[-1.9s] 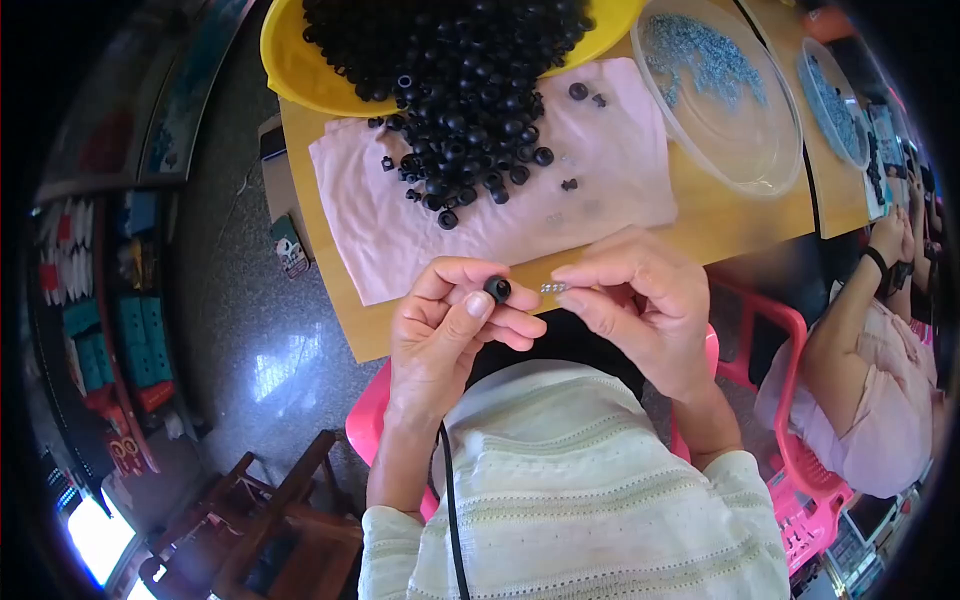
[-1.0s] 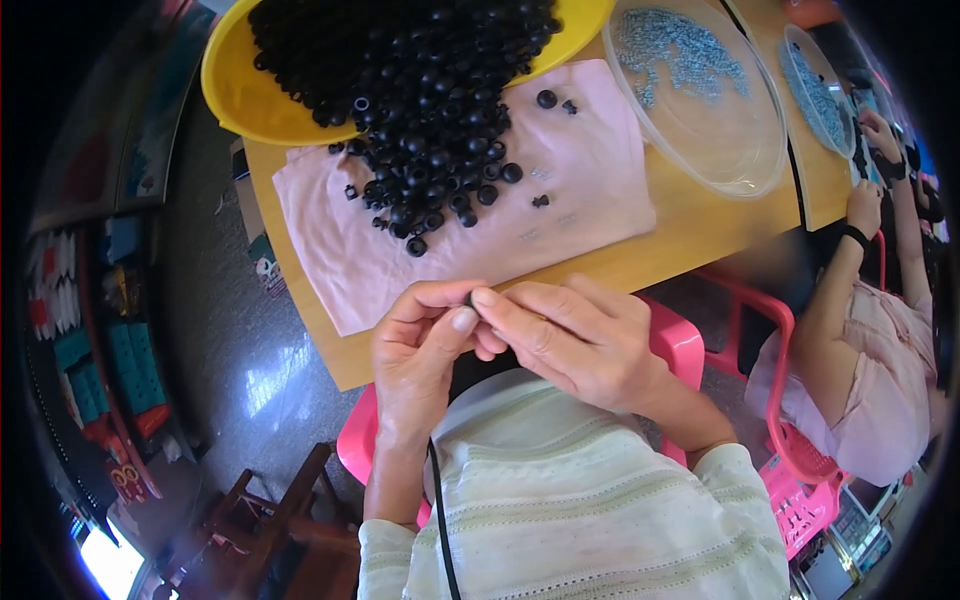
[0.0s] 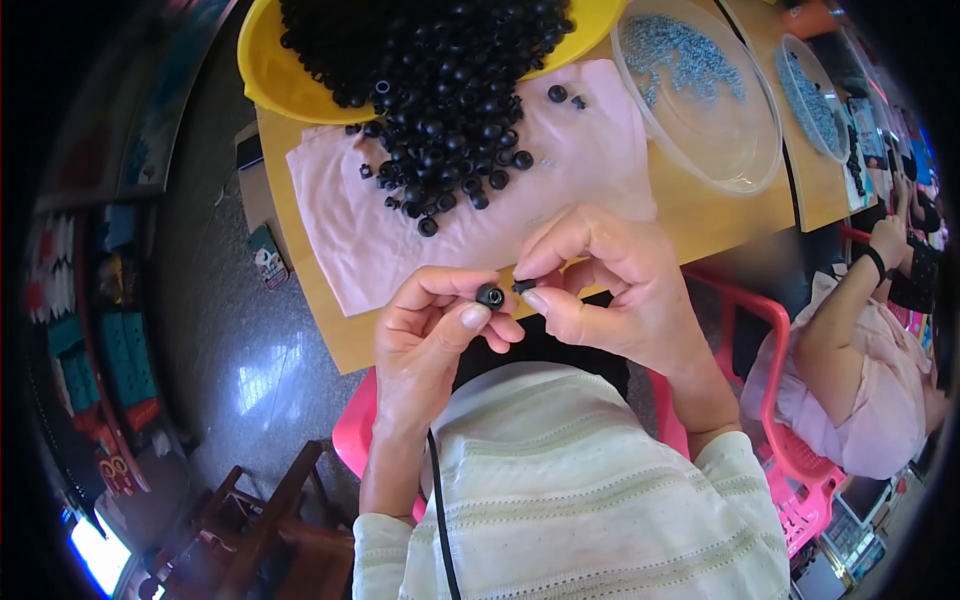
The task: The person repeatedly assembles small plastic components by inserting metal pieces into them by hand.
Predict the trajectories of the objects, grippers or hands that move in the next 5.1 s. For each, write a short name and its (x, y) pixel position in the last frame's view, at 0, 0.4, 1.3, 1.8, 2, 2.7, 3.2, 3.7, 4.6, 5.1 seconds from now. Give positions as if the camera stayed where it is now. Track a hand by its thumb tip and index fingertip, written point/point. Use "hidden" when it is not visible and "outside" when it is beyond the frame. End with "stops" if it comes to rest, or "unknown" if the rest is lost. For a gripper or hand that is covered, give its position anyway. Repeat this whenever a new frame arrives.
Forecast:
black round plastic shell: (490, 297) (497, 318) (502, 310) (505, 321) hidden hidden hidden hidden hidden hidden
small black plastic plunger: (523, 285) (520, 315) (509, 309) hidden hidden hidden hidden hidden hidden hidden
black round plastic shell: (522, 159) (522, 159) (522, 159) (522, 159) (522, 159) (522, 159) (521, 178) (510, 297) (490, 279) (493, 278)
left hand: (475, 304)/(485, 278) (482, 330)/(485, 299) (488, 319)/(486, 309) (498, 326)/(488, 302) (342, 157)/(307, 110) unknown
right hand: (537, 290)/(531, 272) (537, 315)/(530, 300) (521, 326)/(507, 286) (527, 335)/(518, 300) (570, 233)/(563, 182) (560, 191)/(562, 165) (539, 201)/(544, 173) (530, 303)/(524, 283) (590, 149)/(594, 134) (555, 172)/(553, 155)

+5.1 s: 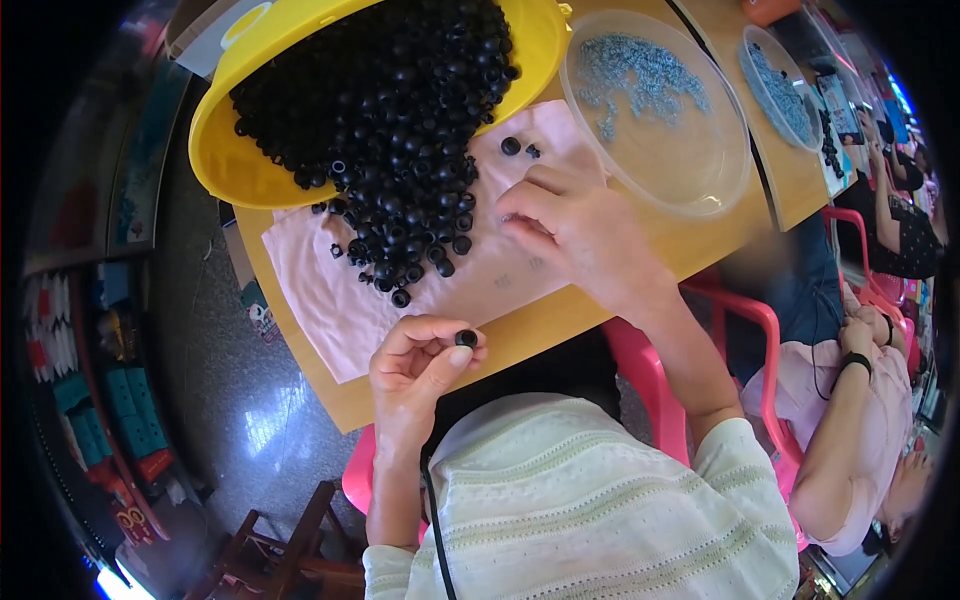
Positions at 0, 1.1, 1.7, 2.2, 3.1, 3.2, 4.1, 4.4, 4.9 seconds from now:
black round plastic shell: (466, 339) (446, 337) (456, 348) (456, 343) (465, 352) (465, 355) (463, 372) (463, 382) (470, 375)
small metal spring: (502, 220) hidden (460, 347) (459, 343) (469, 351) (470, 354) hidden hidden hidden
small black plastic plunger: hidden hidden hidden (502, 210) (505, 304) (502, 318) (471, 374) (476, 375) (479, 369)
left hand: (462, 349)/(458, 328) (446, 348)/(447, 325) (453, 358)/(451, 337) (451, 351)/(449, 331) (458, 361)/(453, 332) (460, 364)/(453, 334) (466, 384)/(451, 361) stops
right hand: (517, 226)/(514, 210) (495, 349)/(469, 330) (483, 172)/(488, 160) (523, 224)/(515, 204) (524, 309)/(514, 294) (523, 320)/(511, 304) (486, 371)/(471, 361) (490, 370)/(482, 361) (493, 366)/(491, 359)

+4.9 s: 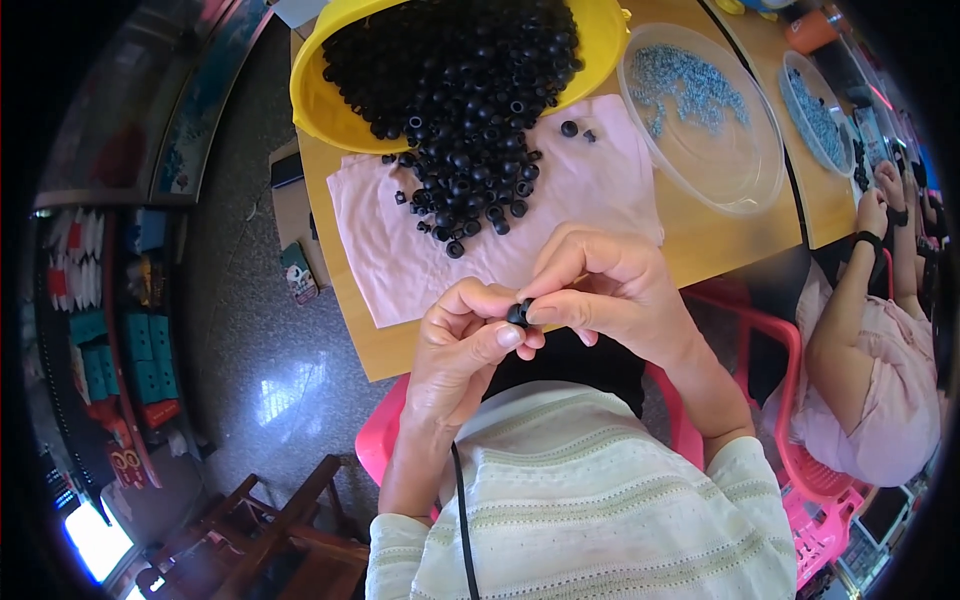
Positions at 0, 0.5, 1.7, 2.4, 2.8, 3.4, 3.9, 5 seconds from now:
black round plastic shell: (569, 129) (569, 129) (567, 137) (522, 328) (522, 331) (538, 333) (498, 301) (508, 321)
small metal spring: (585, 232) (585, 232) (585, 232) (585, 232) (572, 265) (545, 330) (501, 299) (511, 320)
small black plastic plunger: (590, 136) (590, 136) (590, 136) (590, 136) (590, 136) (590, 136) (590, 136) (563, 224)
left hand: (510, 327)/(500, 311) (516, 321)/(510, 307) outside (517, 338)/(512, 312) (515, 348)/(513, 316) (532, 354)/(530, 321) (495, 313)/(492, 294) (503, 336)/(497, 305)
right hand: (540, 308)/(539, 302) (541, 319)/(537, 292) (574, 156)/(581, 137) (560, 327)/(562, 292) (595, 246)/(596, 234) (558, 340)/(555, 324) (572, 238)/(566, 215) (579, 228)/(570, 213)

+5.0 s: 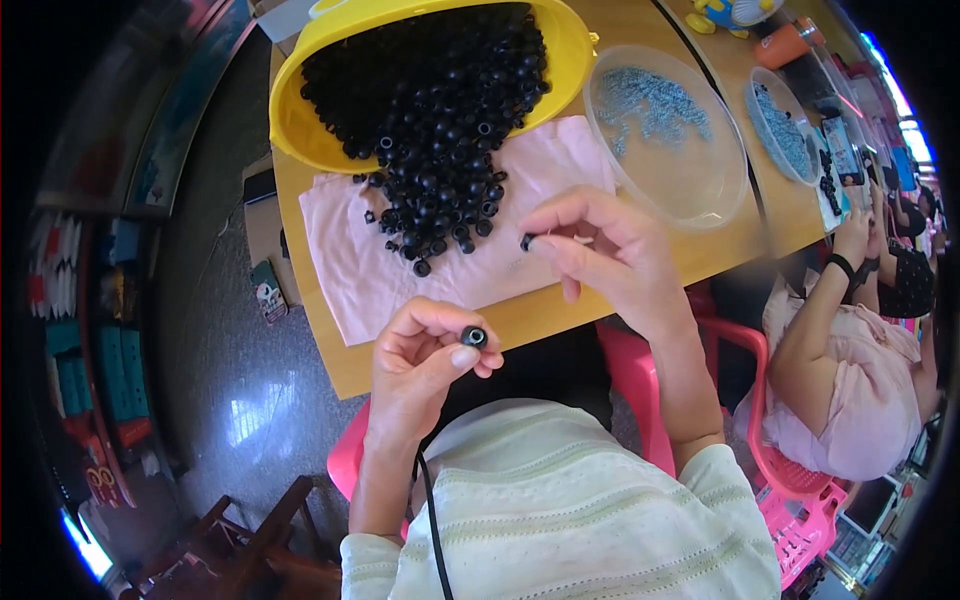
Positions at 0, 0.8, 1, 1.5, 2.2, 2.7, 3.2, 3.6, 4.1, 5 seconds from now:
black round plastic shell: (474, 337) (497, 335) (490, 331) (481, 323) outside hidden hidden hidden hidden hidden
small black plastic plunger: (526, 242) (509, 333) (501, 327) (487, 322) hidden hidden hidden hidden hidden hidden
black round plastic shell: hidden hidden hidden hidden (495, 199) (491, 194) (521, 300) (504, 349) (468, 335) (480, 340)
left hand: (469, 352)/(463, 322) (491, 349)/(483, 327) (485, 349)/(475, 327) (466, 335)/(460, 320) (312, 16)/outside outside (488, 326)/(484, 276) (494, 364)/(503, 331) (467, 353)/(457, 325) (480, 354)/(478, 325)
right hand: (543, 245)/(534, 231) (524, 332)/(513, 317) (513, 335)/(504, 313) (496, 337)/(490, 310) (528, 215)/(525, 193) (512, 209)/(515, 192) (542, 310)/(520, 285) (526, 345)/(507, 336) (527, 276)/(525, 264) (508, 360)/(492, 330)

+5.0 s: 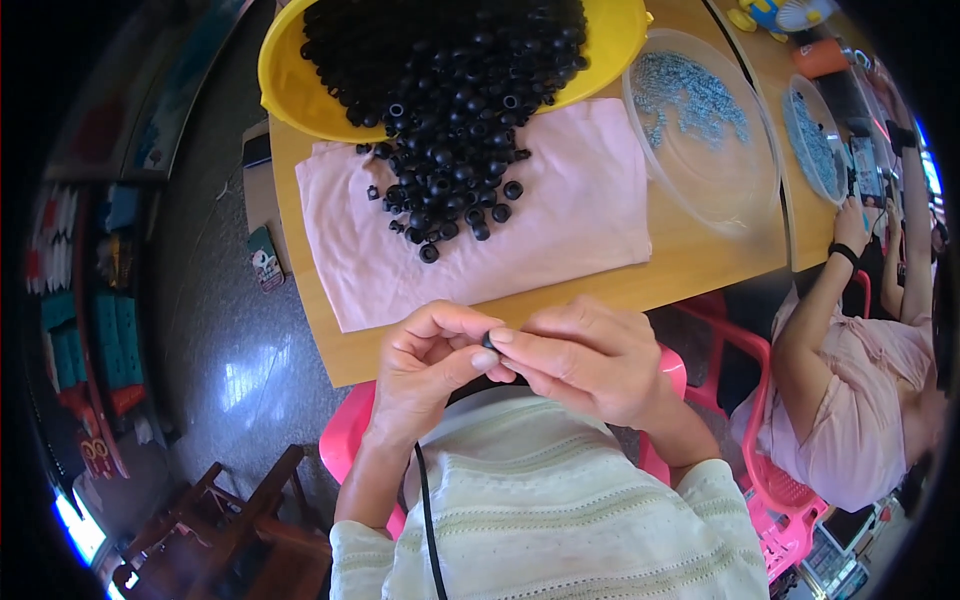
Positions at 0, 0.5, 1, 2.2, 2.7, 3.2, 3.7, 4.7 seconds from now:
black round plastic shell: (490, 340) (490, 309) (495, 311) (508, 337) (517, 329) (517, 311) hidden hidden
small black plastic plunger: hidden (522, 158) (531, 158) (518, 332) (521, 327) hidden hidden hidden
left hand: (489, 354)/(489, 322) (485, 322)/(484, 297) (489, 325)/(488, 298) (498, 350)/(495, 324) (504, 340)/(495, 319) (509, 323)/(503, 299) unknown
right hand: (519, 363)/(507, 334) (539, 178)/(540, 154) (539, 168)/(540, 149) (537, 334)/(524, 319) (530, 334)/(529, 313) (531, 327)/(538, 299) (535, 221)/(536, 191) (524, 217)/(528, 194)

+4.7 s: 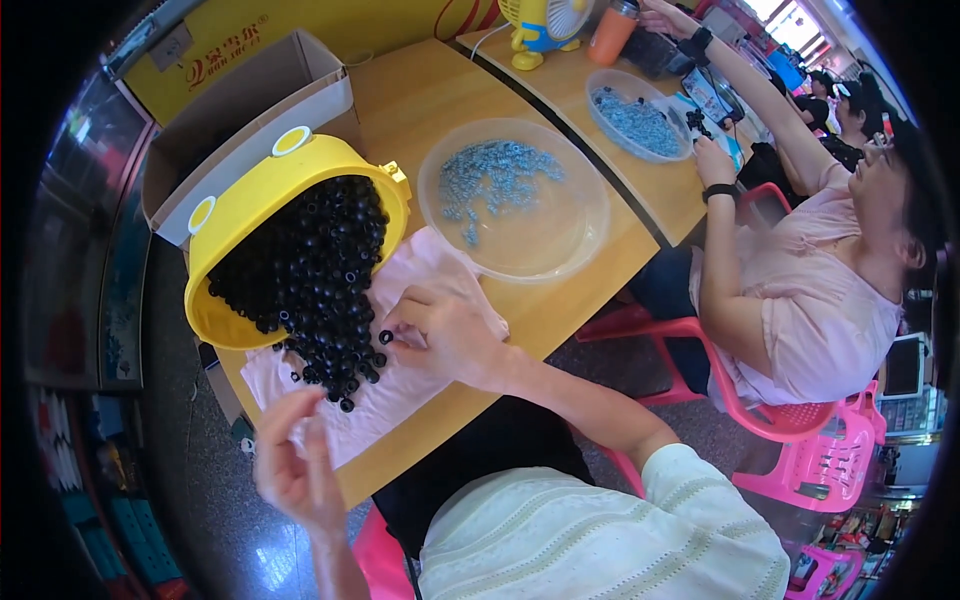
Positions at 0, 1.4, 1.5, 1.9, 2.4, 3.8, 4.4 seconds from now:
black round plastic shell: (386, 337) (439, 388) (441, 398) (450, 399) (447, 395) (419, 421) (393, 415)
left hand: (311, 418)/(305, 397) (440, 410)/(427, 388) (438, 414)/(427, 392) (451, 418)/(444, 393) (449, 410)/(442, 387) (423, 432)/(410, 409) (403, 428)/(394, 412)
right hand: (400, 348)/(394, 331) (519, 298)/(519, 279) (557, 227)/(564, 213) (589, 206)/(582, 198) (578, 205)/(576, 198) (447, 429)/(429, 409) (438, 412)/(402, 402)

